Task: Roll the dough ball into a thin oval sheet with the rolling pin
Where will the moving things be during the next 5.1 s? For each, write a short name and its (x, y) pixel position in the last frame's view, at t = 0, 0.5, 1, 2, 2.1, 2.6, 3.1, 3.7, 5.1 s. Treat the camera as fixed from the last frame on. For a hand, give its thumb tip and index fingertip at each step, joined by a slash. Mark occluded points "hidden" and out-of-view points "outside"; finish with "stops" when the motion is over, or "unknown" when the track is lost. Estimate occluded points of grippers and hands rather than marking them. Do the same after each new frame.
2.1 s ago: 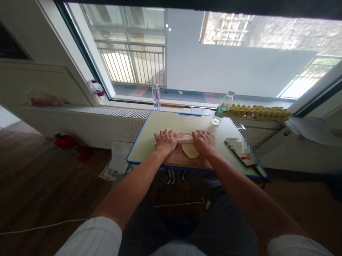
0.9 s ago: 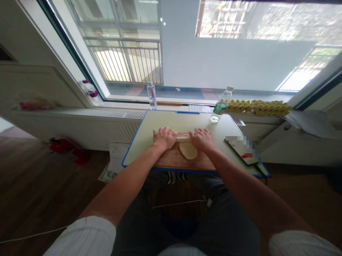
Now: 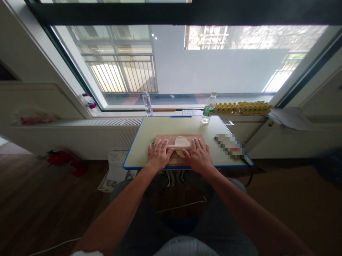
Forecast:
left hand: (172, 148)/(169, 140) (168, 153)/(169, 150) (170, 144)/(171, 145) (173, 146)/(173, 140) (173, 144)/(172, 139) (173, 141)/(172, 136) (173, 137)/(172, 134) (176, 147)/(174, 142) (185, 149)/(181, 139)
right hand: (184, 149)/(192, 140) (189, 153)/(190, 147) (192, 144)/(192, 140) (189, 143)/(191, 137) (189, 141)/(191, 135) (187, 139)/(189, 133) (185, 135)/(188, 130) (188, 145)/(189, 139) (190, 152)/(189, 147)

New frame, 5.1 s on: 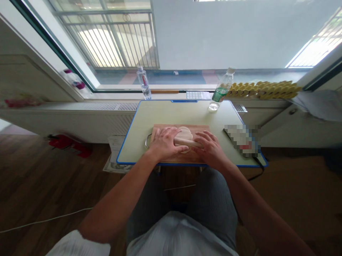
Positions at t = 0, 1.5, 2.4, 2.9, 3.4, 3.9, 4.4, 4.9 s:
wooden rolling pin: (186, 143) (185, 151) (184, 144) (182, 147) (182, 147) (183, 148) (183, 145) (183, 141)
left hand: (186, 145)/(182, 131) (173, 147)/(174, 136) (176, 137)/(177, 129) (185, 133)/(187, 130) (172, 137)/(172, 132) (169, 140)/(171, 132) (170, 134)/(172, 127) (169, 127)/(171, 121)
right hand: (193, 147)/(192, 142) (198, 146)/(197, 138) (195, 134)/(194, 127) (194, 150)/(190, 144) (192, 150)/(192, 146) (196, 137)/(196, 130) (195, 134)/(195, 128) (193, 125)/(195, 122)

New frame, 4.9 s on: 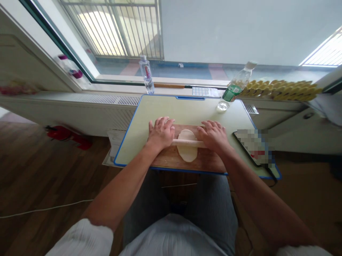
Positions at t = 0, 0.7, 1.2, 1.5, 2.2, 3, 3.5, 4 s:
left hand: (172, 127)/(175, 120) (173, 124)/(174, 118) (172, 130)/(173, 123) (174, 127)/(175, 121) (177, 133)/(181, 133) (178, 133)/(182, 133) (178, 124)/(181, 122) (181, 127)/(181, 122)
right hand: (200, 127)/(202, 122) (199, 125)/(200, 122) (199, 128)/(201, 123) (199, 126)/(202, 122) (204, 133)/(203, 131) (200, 135)/(199, 130) (198, 126)/(200, 119) (198, 131)/(201, 122)

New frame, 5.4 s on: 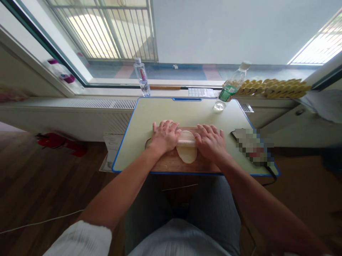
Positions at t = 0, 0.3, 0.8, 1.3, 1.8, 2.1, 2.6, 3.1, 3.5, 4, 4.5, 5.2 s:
wooden rolling pin: (186, 143) (186, 137) (187, 144) (186, 138) (186, 137) (186, 140) (187, 140) (186, 135) (186, 131) (185, 136) (186, 134) (186, 133)
left hand: (180, 130)/(179, 125) (179, 122)/(177, 121) (182, 133)/(180, 127) (180, 123)/(180, 122) (179, 119)/(177, 122) (180, 130)/(177, 129) (181, 132)/(178, 126) (180, 121)/(179, 119) (179, 114)/(178, 115) (181, 128)/(177, 124) (181, 124)/(179, 123) (182, 123)/(179, 121)
right hand: (197, 133)/(198, 125) (196, 125)/(198, 118) (197, 136)/(199, 128) (194, 127)/(197, 120) (195, 126)/(197, 120) (196, 132)/(197, 127) (195, 133)/(197, 126) (192, 122)/(195, 115) (193, 117)/(196, 114) (194, 128)/(197, 123) (192, 125)/(196, 120) (193, 123)/(196, 118)

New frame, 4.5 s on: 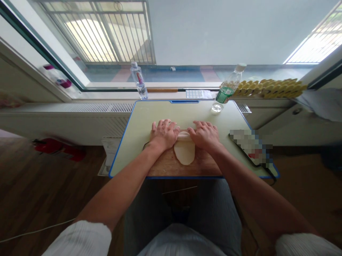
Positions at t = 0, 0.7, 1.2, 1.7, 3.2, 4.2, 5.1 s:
left hand: (179, 128)/(177, 126) (179, 126)/(177, 124) (180, 134)/(178, 128) (179, 118)/(177, 118) (181, 140)/(178, 130) (174, 122)/(169, 121) (178, 129)/(173, 123)
right hand: (190, 128)/(194, 122) (191, 126)/(194, 121) (191, 132)/(194, 126) (189, 117)/(192, 115) (192, 140)/(197, 131) (193, 125)/(197, 121) (191, 129)/(196, 121)

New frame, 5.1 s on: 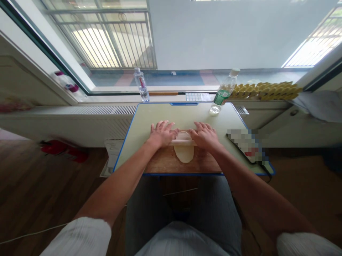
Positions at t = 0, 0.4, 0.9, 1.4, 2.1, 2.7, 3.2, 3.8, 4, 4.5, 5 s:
wooden rolling pin: (182, 142) (181, 141) (182, 148) (183, 144) (182, 142) (183, 151) (181, 145) (181, 145) (181, 146) (183, 160) (182, 149)
left hand: (178, 129)/(173, 124) (174, 123)/(170, 122) (174, 135)/(170, 129) (174, 130)/(171, 126) (174, 126)/(171, 123) (175, 144)/(173, 135) (176, 130)/(173, 125) (176, 129)/(172, 125) (176, 133)/(173, 127) (175, 158)/(173, 143) (177, 143)/(174, 134)
right hand: (190, 129)/(195, 122) (191, 126)/(197, 123) (193, 134)/(196, 126) (191, 132)/(195, 125) (191, 127)/(196, 121) (193, 144)/(198, 132) (189, 132)/(196, 124) (189, 132)/(195, 124) (191, 137)/(196, 127) (193, 162)/(198, 147) (191, 146)/(196, 137)

